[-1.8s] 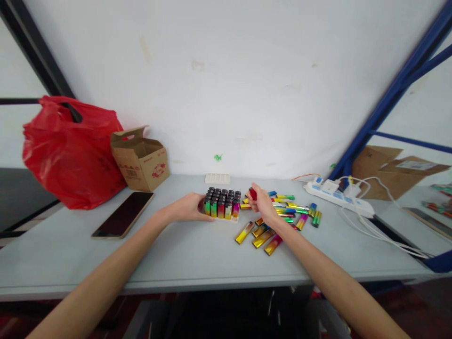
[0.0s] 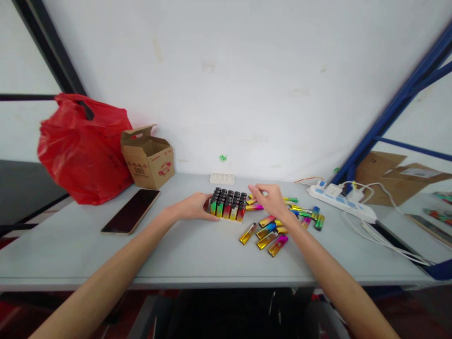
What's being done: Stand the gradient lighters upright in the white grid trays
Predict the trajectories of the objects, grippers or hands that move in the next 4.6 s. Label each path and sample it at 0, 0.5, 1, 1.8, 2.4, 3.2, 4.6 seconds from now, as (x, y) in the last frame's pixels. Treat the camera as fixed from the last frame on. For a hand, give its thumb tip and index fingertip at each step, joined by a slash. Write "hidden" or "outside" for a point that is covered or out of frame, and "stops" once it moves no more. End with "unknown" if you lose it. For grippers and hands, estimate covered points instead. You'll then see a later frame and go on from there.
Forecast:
white grid tray full of lighters: (228, 207) (217, 200) (229, 185) stops
white grid tray: (222, 179) (224, 179) (236, 204) (227, 216) (246, 212) (245, 215) (243, 215)
red-gold gradient lighter: (241, 213) (241, 213) (243, 185) (241, 188) stops
silver-gold gradient lighter: (256, 194) (256, 194) (256, 194) (254, 194) (265, 183) hidden (231, 201)
left hand: (220, 221)/(218, 209) (210, 214)/(203, 204) (223, 196)/(217, 190) (218, 231)/(214, 212) (237, 225)/(235, 208) (236, 228)/(230, 211) (234, 228)/(224, 214)
right hand: (247, 188)/(254, 201) (232, 183)/(231, 186) (248, 213)/(247, 217) (261, 196)/(256, 197) (266, 173)/(263, 176) unknown

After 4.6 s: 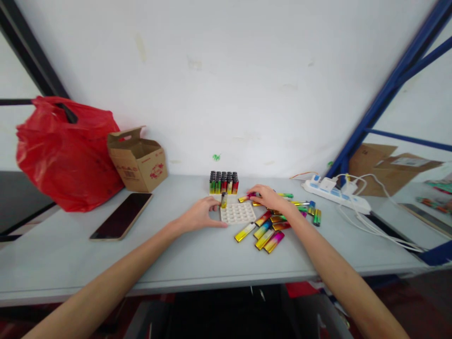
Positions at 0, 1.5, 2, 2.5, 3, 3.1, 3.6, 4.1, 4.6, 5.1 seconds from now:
magenta-gold gradient lighter: (246, 198) (247, 192) (230, 201) (228, 201) stops
blue-gold gradient lighter: (268, 193) (268, 193) (268, 193) (268, 193) (266, 193) (266, 193) (264, 193) (260, 182) (253, 188) (249, 192)
right hand: (250, 198)/(247, 197) (237, 187)/(244, 199) (228, 197)/(238, 210) (223, 204)/(229, 205) (257, 190)/(251, 189) (265, 191)/(259, 187) (269, 195)/(265, 193) (262, 185)/(262, 183) (253, 178)/(250, 184) (239, 188)/(249, 200)

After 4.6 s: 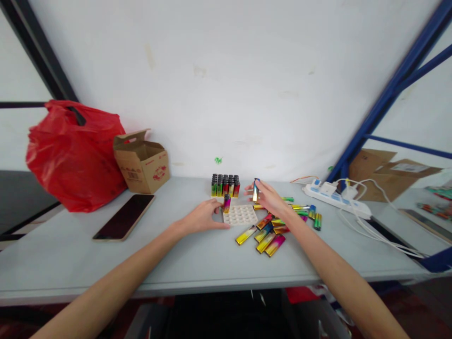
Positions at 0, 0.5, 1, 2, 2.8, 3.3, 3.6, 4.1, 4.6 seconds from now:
blue-gold gradient lighter: (255, 191) (251, 195) (250, 197) (231, 205) stops
red-gold gradient lighter: (264, 202) (264, 202) (264, 202) (264, 202) (263, 198) (258, 192) (255, 194) (250, 196) (232, 211)
right hand: (255, 181)/(252, 187) (241, 191)/(250, 202) (240, 193)/(250, 203) (226, 208)/(230, 209) (263, 199)/(261, 198) (256, 185)/(254, 188) (246, 189)/(253, 202) (243, 194)/(248, 204) (228, 208)/(234, 215)

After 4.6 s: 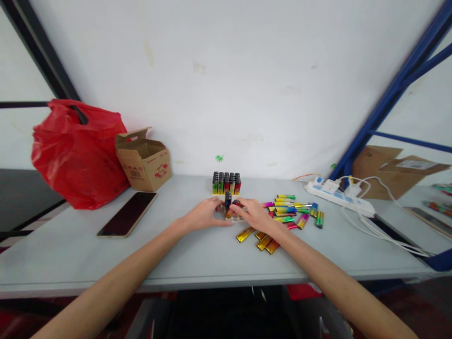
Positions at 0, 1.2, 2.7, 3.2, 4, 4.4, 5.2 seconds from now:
white grid tray: (237, 218) (241, 213) (242, 211) (243, 212) (237, 216) (244, 210) (238, 215)
silver-gold gradient lighter: (284, 200) (283, 200) (258, 193) (253, 195) (232, 212) (226, 212) (226, 212)
green-gold gradient lighter: (287, 196) (287, 196) (287, 196) (287, 196) (287, 196) (287, 196) (269, 183)
right hand: (229, 206)/(235, 213) (286, 201)/(284, 199) (251, 185)/(260, 199) (247, 190)/(254, 203) (227, 214)/(233, 215) (257, 192)/(254, 194) (264, 184)/(267, 180)

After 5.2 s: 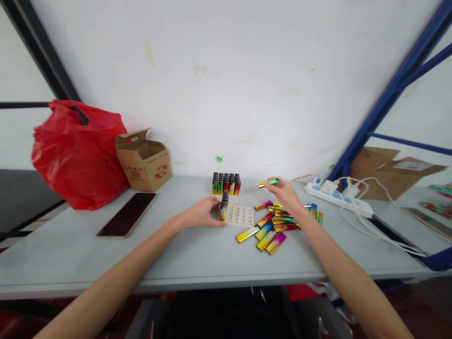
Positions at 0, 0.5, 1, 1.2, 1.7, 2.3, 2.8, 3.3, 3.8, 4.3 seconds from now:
green-gold gradient lighter: (269, 184) (258, 191) (258, 190) (255, 195) (249, 196) (236, 198) stops
magenta-gold gradient lighter: (263, 205) (263, 205) (263, 205) (263, 205) (263, 205) (263, 205) (263, 205) (263, 202) (262, 200) (267, 189)
right hand: (264, 185)/(267, 181) (258, 184)/(256, 189) (251, 185)/(254, 196) (245, 192)/(256, 204) (242, 192)/(245, 202) (232, 200)/(236, 202) (231, 203)/(235, 204) (253, 196)/(245, 196) (262, 200)/(263, 202) (265, 180)/(264, 187)

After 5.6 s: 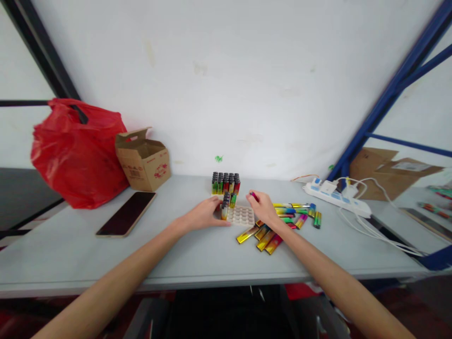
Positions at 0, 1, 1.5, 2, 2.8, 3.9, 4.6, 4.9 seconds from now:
magenta-gold gradient lighter: (254, 197) (234, 201) (232, 202) (232, 202) (232, 202) (232, 202) (232, 202) hidden
silver-gold gradient lighter: (300, 205) (300, 205) (300, 205) (296, 203) (253, 185) (249, 198) (235, 205) (232, 207)
right hand: (246, 194)/(252, 204) (230, 205)/(235, 206) (301, 201)/(295, 199) (299, 205)/(296, 205) (247, 181)/(244, 184) (239, 195)/(249, 205) (230, 205)/(236, 211) (229, 206)/(237, 212)

